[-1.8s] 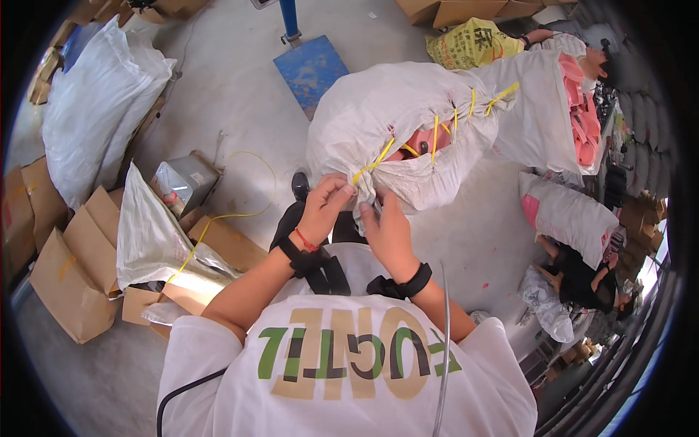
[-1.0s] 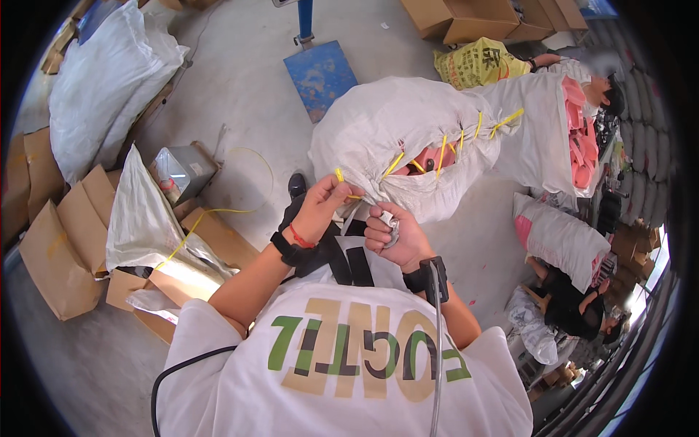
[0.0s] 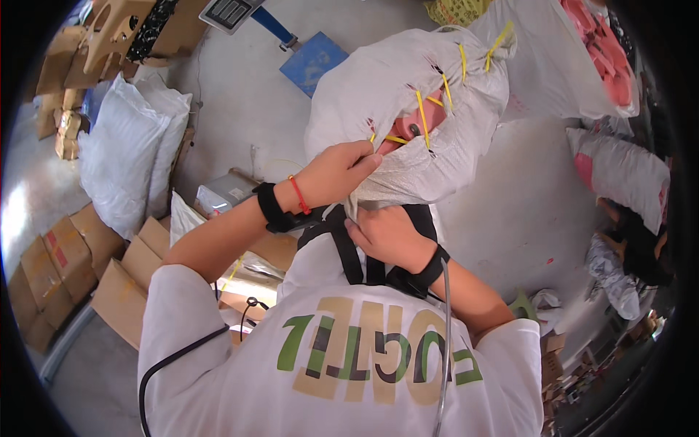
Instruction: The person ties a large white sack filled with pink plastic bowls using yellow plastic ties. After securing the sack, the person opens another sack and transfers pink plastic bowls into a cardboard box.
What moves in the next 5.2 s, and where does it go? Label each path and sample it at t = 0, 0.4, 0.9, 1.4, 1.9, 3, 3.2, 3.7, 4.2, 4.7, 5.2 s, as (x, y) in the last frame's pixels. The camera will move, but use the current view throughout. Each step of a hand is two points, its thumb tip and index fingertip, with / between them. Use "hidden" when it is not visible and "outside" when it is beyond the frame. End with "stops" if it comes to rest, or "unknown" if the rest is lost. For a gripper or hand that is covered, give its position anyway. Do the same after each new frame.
white woven sack laced with yellow strap: (406, 115) (429, 134) (423, 133) (422, 131) (403, 122) (411, 117) (406, 116) (394, 116) (395, 116) (399, 117) (404, 110)
yellow plastic tie strap: (398, 139) (413, 161) (404, 149) (383, 165) (390, 158) (373, 154) (362, 148) (346, 136) (343, 141) (345, 141) (355, 147)
left hand: (376, 161)/(364, 171) (402, 215)/(398, 207) (389, 202)/(393, 193) (347, 217)/(353, 203) (372, 223)/(364, 225) (362, 181)/(349, 202) (361, 193)/(341, 197) (344, 194)/(334, 185) (329, 161)/(321, 154) (331, 175)/(328, 163) (341, 168)/(340, 156)
right hand: (349, 225)/(364, 224) (351, 236)/(354, 228) (404, 197)/(396, 201) (392, 187)/(384, 202) (338, 187)/(352, 191) (341, 221)/(341, 212) (307, 203)/(308, 189) (297, 195)/(299, 180) (298, 196)/(300, 182) (308, 202)/(309, 192) (358, 162)/(361, 164)

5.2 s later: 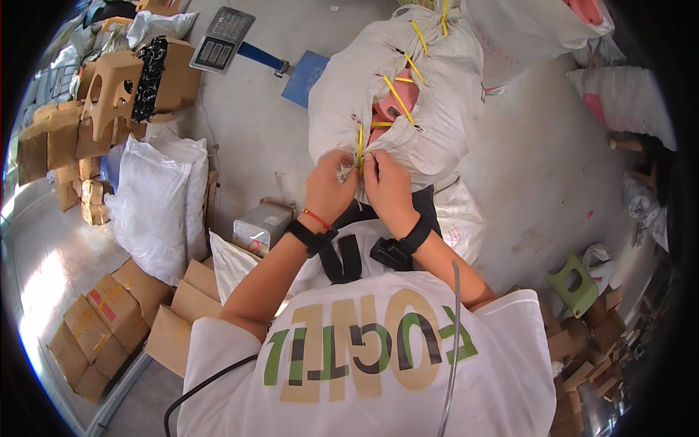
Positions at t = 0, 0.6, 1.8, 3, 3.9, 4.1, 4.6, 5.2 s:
white woven sack laced with yellow strap: (395, 101) (379, 94) (375, 99) (370, 103) (369, 101) (371, 102) (374, 101) (386, 97)
left hand: (355, 170)/(351, 159) (362, 163)/(362, 151) (362, 164)/(366, 156) stops
right hand: (367, 159)/(371, 161) (363, 138)/(369, 153) (373, 183)/(384, 168) (375, 160)/(369, 152) (368, 149)/(377, 156) (371, 154)/(371, 159) (372, 155)/(364, 159) (362, 153)/(366, 168)

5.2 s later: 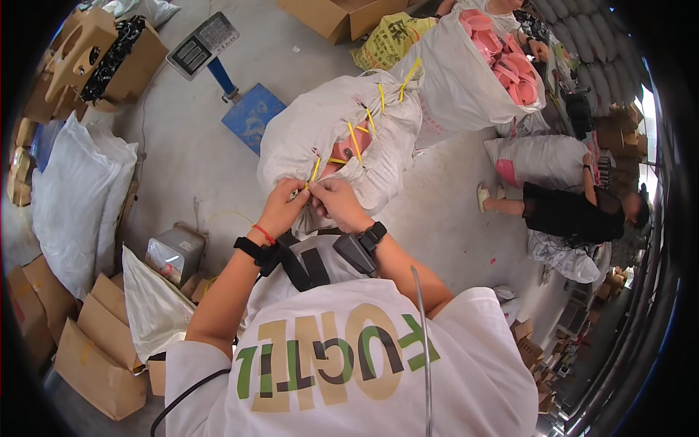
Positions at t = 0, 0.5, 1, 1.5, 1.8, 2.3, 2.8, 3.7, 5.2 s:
white woven sack laced with yellow strap: (341, 140) (339, 140) (332, 140) (330, 146) (333, 146) (332, 148) (330, 148) (329, 150) (332, 167)
yellow plastic tie strap: (315, 170) (315, 170) (315, 171) (317, 173) (316, 170) (316, 176) (318, 174) (314, 178) (331, 193)
left hand: (305, 193)/(306, 189) (304, 193)/(303, 186) (305, 194)/(303, 188) (308, 196)/(311, 191) (306, 198)/(306, 190) (304, 194)/(306, 190) (302, 195)/(306, 189) (303, 191)/(306, 187) (333, 201)/(326, 200)
right hand: (311, 183)/(311, 197) (308, 188)/(308, 199) (312, 192)/(319, 195) (315, 196)/(317, 187) (312, 192)/(319, 188) (321, 199)/(327, 197) (318, 199)/(324, 199) (317, 205)/(324, 206) (326, 229)/(323, 234)

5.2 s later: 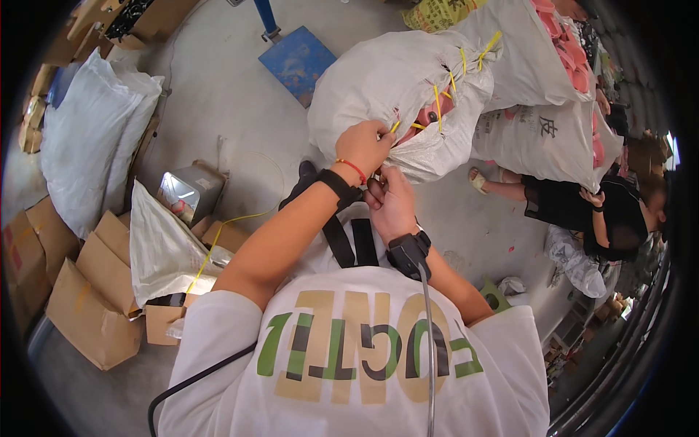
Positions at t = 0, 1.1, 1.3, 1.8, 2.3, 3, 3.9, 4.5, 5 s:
white woven sack laced with yellow strap: (400, 101) (406, 87) (406, 86) (405, 82) (411, 81) (410, 89) (410, 89) (395, 105) (325, 208)
yellow plastic tie strap: (394, 129) (433, 101) (433, 100) (433, 100) (390, 122) (390, 121) (390, 131) (384, 132) (280, 232)
left hand: (394, 138)/(384, 137) (380, 140)/(375, 135) (380, 139)/(376, 134) (377, 146)/(380, 132) (375, 138)/(374, 134) (381, 135)/(374, 138) (370, 180)/(371, 145) (356, 149)/(364, 151) (247, 248)/(261, 244)
right hand: (386, 166)/(381, 171) (385, 122)/(385, 115) (386, 121)/(386, 117) (389, 133)/(388, 130) (387, 139)/(389, 135) (393, 137)/(396, 129) (377, 176)/(384, 175) (488, 44)/(475, 46) (447, 127)/(448, 144)

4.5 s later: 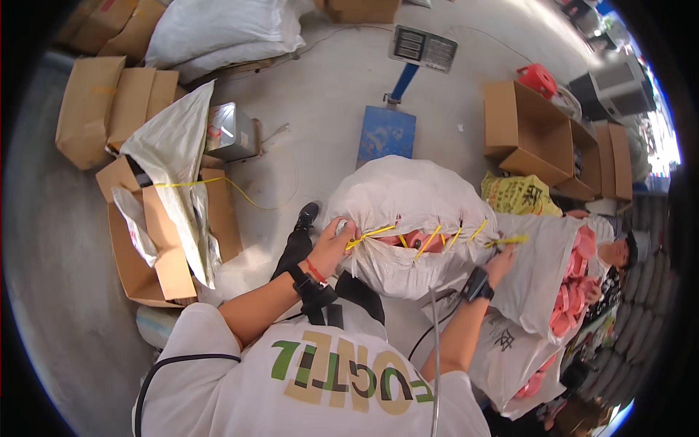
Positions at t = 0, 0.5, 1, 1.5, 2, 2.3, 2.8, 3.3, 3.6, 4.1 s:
white woven sack laced with yellow strap: (406, 224) (338, 231) (283, 207) (291, 116) (270, 66) (266, 56) (275, 49) stops
yellow plastic tie strap: (379, 232) (254, 219) (180, 226) (197, 122) outside stops
long metal lacing needle: hidden hidden hidden hidden hidden hidden (199, 32) (195, 267) (427, 294) (447, 351)
left hand: (351, 224)/(355, 230) (225, 203)/(235, 212) (159, 218)/(170, 226) (163, 124)/(174, 127) (220, 38)/(204, 36) (240, 54)/(234, 44) (237, 47)/(241, 33) (330, 152)/(341, 148) (349, 171)/(350, 164) (549, 211)/(537, 204)
right hand: (514, 242)/(505, 236) (420, 266)/(410, 278) (328, 217)/(325, 233) (345, 82)/(339, 96) (285, 10)/outside (273, 6)/outside outside (338, 238)/(346, 233) (440, 311)/(439, 307) (483, 351)/(476, 337)

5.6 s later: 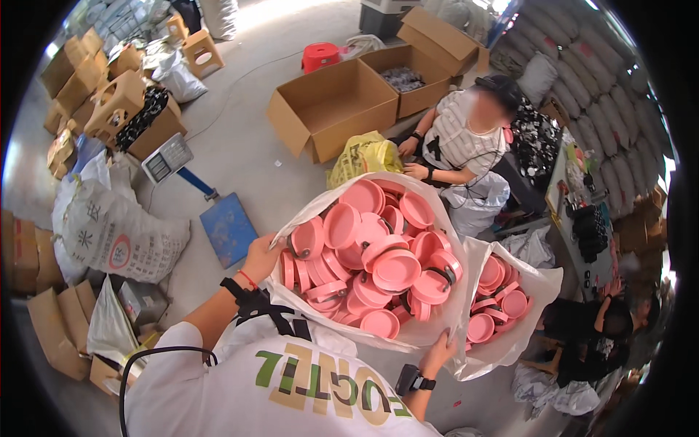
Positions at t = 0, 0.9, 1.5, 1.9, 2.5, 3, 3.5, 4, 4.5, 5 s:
open white sack of pink bowls: (369, 260) (344, 271) (266, 263) (235, 267) (218, 199) (208, 183) (218, 179) (228, 184) (243, 187) (211, 201)
pink plastic bowl with dark handle: hidden hidden hidden (325, 252) (325, 252) (325, 252) (287, 277) (236, 170) (233, 159) (233, 159)
left hand: (280, 238)/(281, 234) (190, 281)/(197, 286) (141, 331)/(147, 330) (137, 345)/(142, 343) (106, 258)/(113, 251) (103, 226)/(109, 221) (104, 223)/(111, 224) (108, 229)/(114, 227) (104, 226)/(109, 225) (82, 237)/(83, 245)
right hand: (443, 327)/(440, 327) (395, 375)/(390, 379) (333, 325)/(331, 332) (262, 271)/(256, 270) (232, 183)/(230, 177) (249, 173)/(256, 171) (194, 257)/(200, 257) (147, 182)/(157, 171) (264, 132)/(274, 140) (215, 139)/(225, 146)

